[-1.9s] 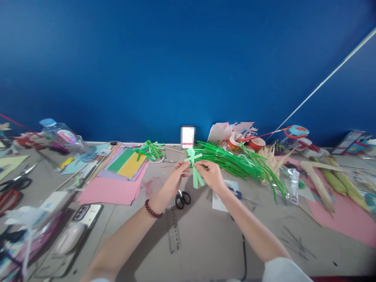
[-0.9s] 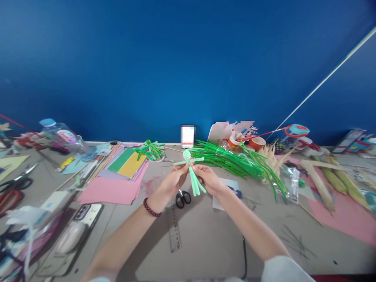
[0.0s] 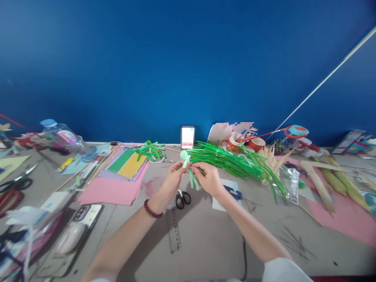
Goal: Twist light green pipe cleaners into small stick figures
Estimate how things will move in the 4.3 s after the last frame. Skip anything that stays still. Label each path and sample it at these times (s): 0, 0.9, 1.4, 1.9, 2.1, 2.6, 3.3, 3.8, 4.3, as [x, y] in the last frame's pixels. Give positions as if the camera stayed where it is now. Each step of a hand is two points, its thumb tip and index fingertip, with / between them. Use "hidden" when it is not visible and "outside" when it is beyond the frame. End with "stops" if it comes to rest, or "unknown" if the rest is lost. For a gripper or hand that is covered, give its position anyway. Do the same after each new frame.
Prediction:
right hand: [194, 168]/[190, 169] [196, 166]/[191, 167] [195, 165]/[193, 165] [194, 166]/[195, 168] [196, 163]/[197, 166] [195, 165]/[193, 165] [196, 164]/[200, 168] [196, 165]/[191, 166] [197, 163]/[196, 168]

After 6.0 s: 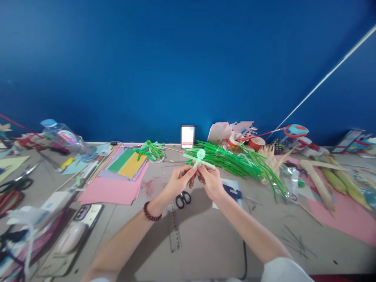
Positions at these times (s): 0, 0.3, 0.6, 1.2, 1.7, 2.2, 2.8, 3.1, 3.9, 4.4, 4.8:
left hand: [197, 168]/[197, 178] [195, 172]/[193, 183] [198, 169]/[197, 170] [195, 171]/[193, 182] [193, 173]/[193, 182] [195, 166]/[194, 175] [194, 168]/[194, 178] [196, 168]/[196, 174] [194, 167]/[195, 176] [198, 168]/[195, 169] [196, 166]/[198, 174]

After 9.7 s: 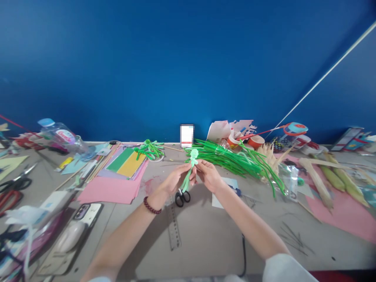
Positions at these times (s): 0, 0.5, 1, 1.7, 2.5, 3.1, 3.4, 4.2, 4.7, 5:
left hand: [195, 165]/[194, 176] [194, 166]/[195, 174] [196, 169]/[195, 179] [196, 167]/[197, 175] [195, 167]/[198, 174] [194, 165]/[193, 168] [197, 168]/[198, 173] [201, 172]/[199, 170] [198, 170]/[195, 170] [198, 170]/[193, 171]
right hand: [195, 162]/[195, 171] [198, 161]/[197, 164] [196, 162]/[190, 165] [196, 162]/[194, 165] [197, 162]/[194, 167] [194, 163]/[191, 159] [195, 161]/[193, 164] [198, 159]/[197, 163] [195, 161]/[194, 161] [192, 167]/[191, 164]

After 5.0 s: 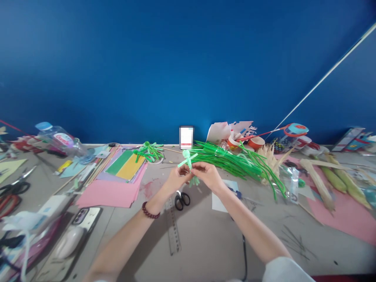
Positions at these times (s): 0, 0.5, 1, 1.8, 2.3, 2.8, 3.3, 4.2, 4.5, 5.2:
left hand: [197, 174]/[193, 174] [195, 174]/[193, 175] [192, 167]/[189, 165] [191, 166]/[190, 172] [191, 168]/[190, 169] [191, 168]/[189, 170] [194, 169]/[193, 171] [187, 166]/[187, 161] [189, 166]/[187, 168] [190, 169]/[187, 165]

